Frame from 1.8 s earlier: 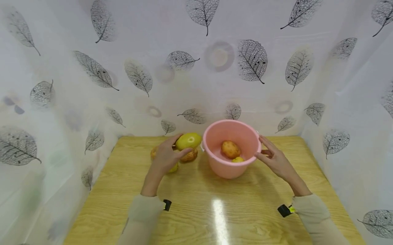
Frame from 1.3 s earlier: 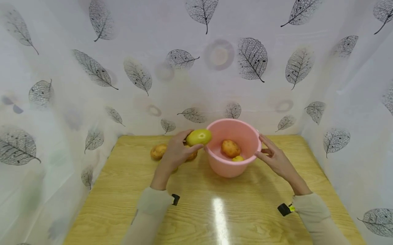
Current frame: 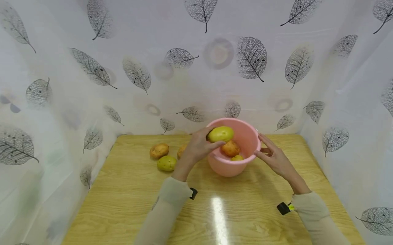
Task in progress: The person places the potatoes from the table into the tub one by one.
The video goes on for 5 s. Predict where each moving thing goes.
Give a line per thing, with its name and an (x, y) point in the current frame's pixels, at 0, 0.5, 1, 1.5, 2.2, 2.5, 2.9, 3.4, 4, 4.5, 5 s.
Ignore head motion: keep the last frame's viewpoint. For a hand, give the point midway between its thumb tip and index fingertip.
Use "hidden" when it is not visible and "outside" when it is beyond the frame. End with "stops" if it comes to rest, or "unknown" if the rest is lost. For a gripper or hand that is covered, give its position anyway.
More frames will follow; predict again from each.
yellow-green potato: (220, 135) (222, 140) (222, 144) (217, 152) stops
left hand: (221, 135) (223, 140) (223, 144) (222, 144) (207, 139) (195, 140) (182, 141) (167, 145) (159, 149) (159, 152) (160, 157)

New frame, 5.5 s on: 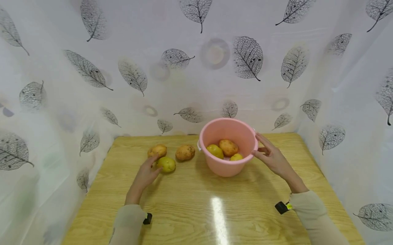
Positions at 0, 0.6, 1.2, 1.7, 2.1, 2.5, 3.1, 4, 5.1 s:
yellow-green potato: (166, 165) (166, 164) (168, 164) (170, 164) (171, 164) (172, 165) (167, 161) (162, 146) (162, 133)
left hand: (160, 162) (162, 164) (164, 164) (166, 165) (167, 165) (168, 165) (164, 160) (157, 146) (153, 132)

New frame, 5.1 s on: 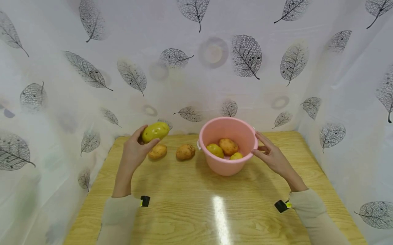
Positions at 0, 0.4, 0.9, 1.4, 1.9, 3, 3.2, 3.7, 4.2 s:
yellow-green potato: (155, 132) (155, 132) (160, 131) (169, 130) (179, 129) (209, 129) (213, 130) (225, 132) (233, 134)
left hand: (152, 132) (151, 132) (156, 132) (166, 130) (176, 129) (207, 129) (212, 129) (225, 130) (233, 133)

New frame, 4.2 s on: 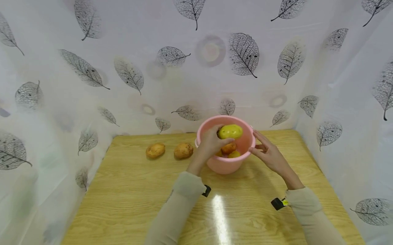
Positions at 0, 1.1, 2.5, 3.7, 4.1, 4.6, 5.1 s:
yellow-green potato: (230, 133) (230, 146) stops
left hand: (230, 132) (233, 134) (186, 129) (173, 134) (174, 139) (175, 144) (176, 148)

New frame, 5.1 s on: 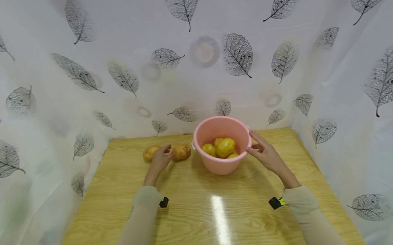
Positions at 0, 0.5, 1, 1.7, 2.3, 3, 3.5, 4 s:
brown potato with dark spots: (181, 152) (181, 152) (180, 152) (181, 152) (181, 151) (177, 149) (175, 144) (173, 139)
left hand: (172, 150) (174, 152) (176, 152) (177, 152) (177, 152) (173, 149) (172, 145) (169, 139)

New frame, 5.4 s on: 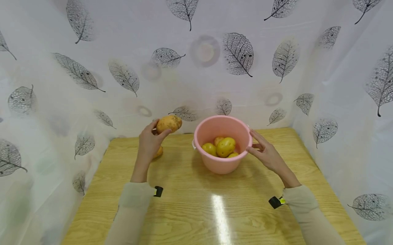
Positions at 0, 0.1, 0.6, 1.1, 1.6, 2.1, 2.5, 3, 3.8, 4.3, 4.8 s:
brown potato with dark spots: (169, 124) (169, 124) (171, 124) (183, 123) (197, 122) (209, 123) (218, 124) (219, 126) (214, 136) stops
left hand: (164, 124) (164, 124) (166, 124) (179, 122) (194, 121) (207, 121) (214, 123) (217, 124) (215, 124) (207, 123) (192, 125)

